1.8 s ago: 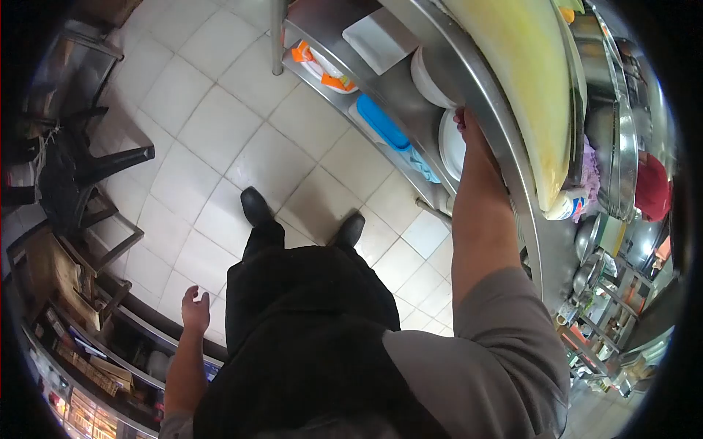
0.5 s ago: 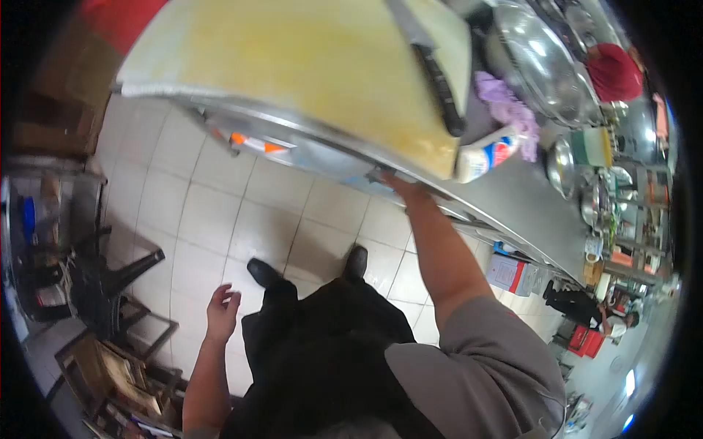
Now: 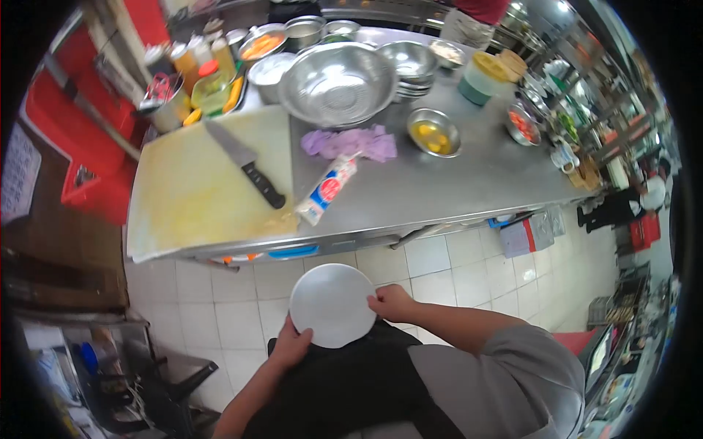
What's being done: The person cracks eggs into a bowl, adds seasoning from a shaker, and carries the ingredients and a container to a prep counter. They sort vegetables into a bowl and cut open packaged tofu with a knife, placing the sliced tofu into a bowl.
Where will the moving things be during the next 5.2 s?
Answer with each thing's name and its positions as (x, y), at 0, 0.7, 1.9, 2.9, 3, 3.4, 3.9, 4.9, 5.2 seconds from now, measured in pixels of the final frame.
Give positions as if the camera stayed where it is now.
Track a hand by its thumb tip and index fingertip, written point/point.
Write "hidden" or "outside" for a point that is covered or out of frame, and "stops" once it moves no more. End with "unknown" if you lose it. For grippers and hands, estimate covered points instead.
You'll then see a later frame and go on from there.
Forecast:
white bowl: (333, 305) (499, 180) (502, 144) stops
left hand: (309, 331)/(301, 308) (330, 292)/(312, 276) (237, 410)/(239, 416) (126, 327)/(125, 327) (110, 301)/(110, 304) (115, 289)/(116, 284) (106, 328)/(106, 330) (104, 268)/(104, 268) (102, 235)/(101, 231)
right hand: (367, 300)/(376, 306) (523, 204)/(521, 214) (180, 278)/(193, 280) (128, 207)/(137, 213) (132, 204)/(141, 211) (134, 200)/(147, 208) (132, 201)/(145, 209) (205, 357)/(212, 359) (195, 309)/(202, 307)

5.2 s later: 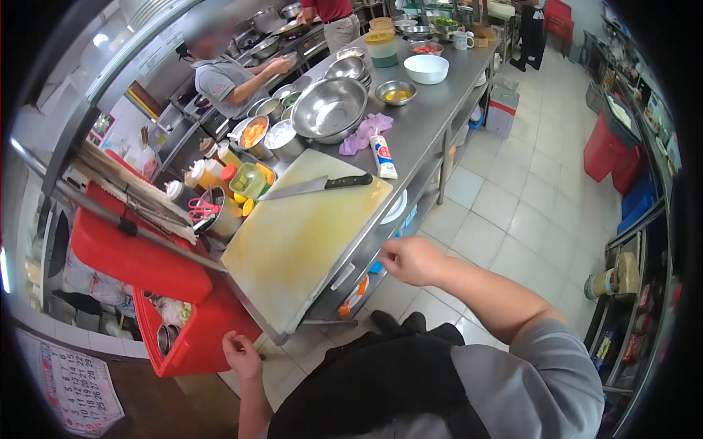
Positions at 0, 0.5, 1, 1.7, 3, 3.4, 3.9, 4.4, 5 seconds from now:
black-handled chef's knife: (316, 185) (311, 188) (342, 188) (430, 123) (333, 174) stops
tube of packaged tofu: (382, 155) (382, 155) (382, 155) (378, 147) (297, 207) (298, 203) (293, 206) stops
steel mixing bowl: (346, 69) (346, 69) (346, 69) (346, 69) (346, 69) (346, 69) (343, 63) (373, 60) (373, 60)
small steel bowl: hidden hidden hidden hidden hidden hidden hidden (347, 94) (347, 79)
left hand: (239, 336)/(236, 333) (243, 282)/(239, 281) (286, 265)/(277, 263) (387, 158)/(366, 147) (308, 222)/(287, 215) (309, 217)/(287, 210) (306, 217)/(286, 216) (303, 213)/(286, 212) (303, 218)/(284, 218)
right hand: (385, 263)/(388, 259) (345, 197)/(335, 185) (396, 180)/(383, 166) (459, 145)/(461, 146) (361, 176)/(350, 168) (359, 59)/(360, 62) (360, 51)/(360, 51) (376, 53)/(379, 53) (348, 60)/(346, 59)

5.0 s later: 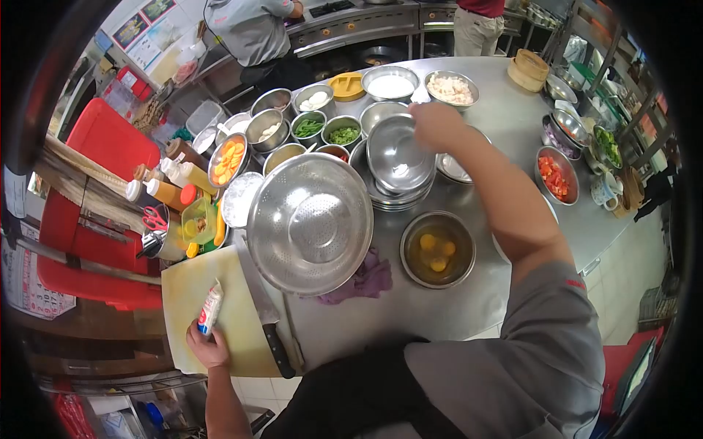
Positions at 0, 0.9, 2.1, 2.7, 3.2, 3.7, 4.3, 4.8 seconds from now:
steel mixing bowl: (458, 161) (451, 124) (388, 165) stops
small steel bowl: (400, 153) (463, 119) (458, 152) (464, 147) stops
handful of green vegetables: hidden hidden hidden hidden (302, 129) (305, 124) (303, 109) (430, 98)
right hand: (418, 130)/(419, 120) (484, 112)/(482, 108) (481, 136)/(482, 135) (312, 125)/(308, 124) (311, 131)/(308, 125) (306, 120)/(304, 114) (300, 100)/(301, 97) (428, 91)/(426, 90)

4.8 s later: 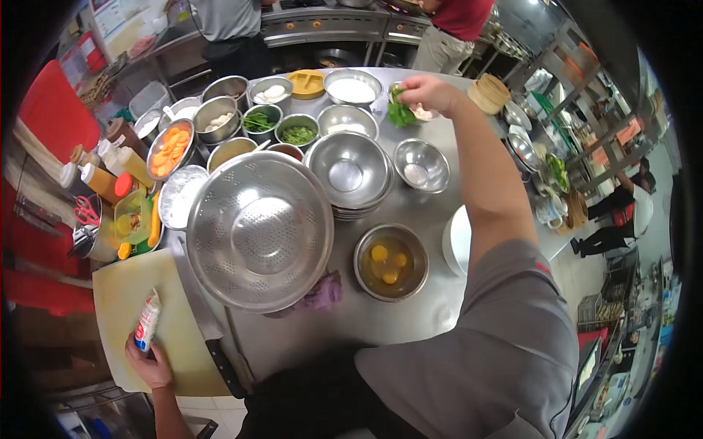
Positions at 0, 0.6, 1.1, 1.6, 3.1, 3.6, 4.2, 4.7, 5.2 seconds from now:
tube of packaged tofu: (147, 322) (148, 320) (148, 321) (148, 320) (142, 334) (139, 345) (140, 326) (141, 327) (146, 327)
handful of green vegetables: (400, 109) (413, 170) stops
left hand: (150, 345)/(132, 332) (149, 343)/(132, 331) (149, 342)/(131, 333) (149, 342)/(131, 332) (151, 351)/(133, 339) (156, 359)/(135, 346) (156, 353)/(137, 340) stops
right hand: (400, 101)/(397, 100) (427, 169)/(426, 165) (420, 178)/(423, 174) (421, 156)/(421, 156) (299, 381)/(303, 374) (249, 206)/(255, 200) (262, 125)/(263, 121) (261, 113)/(263, 109) (413, 124)/(415, 121)

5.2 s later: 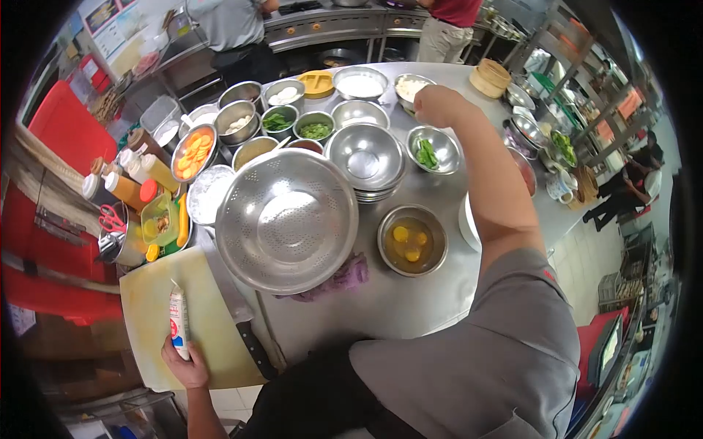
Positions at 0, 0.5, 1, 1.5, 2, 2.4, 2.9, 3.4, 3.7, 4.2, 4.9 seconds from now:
black-handled chef's knife: (239, 309) (239, 309) (256, 304) (215, 346) (214, 348) (194, 343) (226, 345) (245, 289) (249, 293) stops
tube of packaged tofu: (179, 320) (185, 322) (194, 322) (190, 324) (189, 320) (189, 321) (193, 319) (186, 314) stops
cut piece of tofu: hidden hidden hidden hidden hidden hidden hidden (188, 377) (208, 379) (235, 384) (257, 373)
left hand: (188, 345)/(170, 335) (188, 348)/(172, 337) (193, 356)/(178, 347) (186, 357)/(173, 349) (187, 355)/(174, 347) (188, 355)/(174, 347) (189, 358)/(172, 346) (181, 379)/(185, 372) (199, 381)/(209, 370) (221, 383)/(236, 373) (240, 375)/(255, 366)
right hand: (420, 111)/(421, 108) (295, 360)/(288, 347) (262, 337)/(249, 305) (261, 383)/(258, 371) (260, 382)/(262, 372) (228, 370)/(231, 360) (268, 373)/(270, 361) (285, 334)/(278, 312) (212, 374)/(221, 372) (226, 370)/(238, 364) (258, 361)/(270, 362)

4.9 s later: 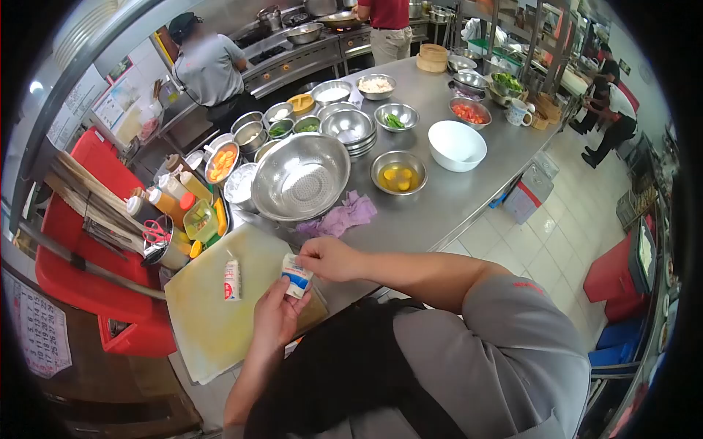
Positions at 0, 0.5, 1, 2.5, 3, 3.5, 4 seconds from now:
large steel colander: (300, 177) (300, 177) (300, 177) (300, 177) (300, 176) (273, 143) (284, 177)
cut piece of tofu: (297, 278) (306, 281) (312, 277) (298, 270) (295, 283) (288, 294) (278, 306)
blue and clear plastic wrapper: hidden hidden (312, 260) (307, 235) (313, 230) (268, 240) (268, 240)
left hand: (281, 278)/(294, 274) (295, 275)/(305, 273) (307, 263)/(314, 259) (275, 257)/(294, 256) (273, 270)/(293, 270) (267, 284)/(286, 281) (256, 298)/(274, 294)
right hand: (296, 261)/(307, 268) (296, 260)/(305, 267) (300, 249)/(312, 254) (327, 225)/(321, 221) (325, 204)/(324, 220) (305, 160)/(303, 176) (308, 214)/(307, 221)

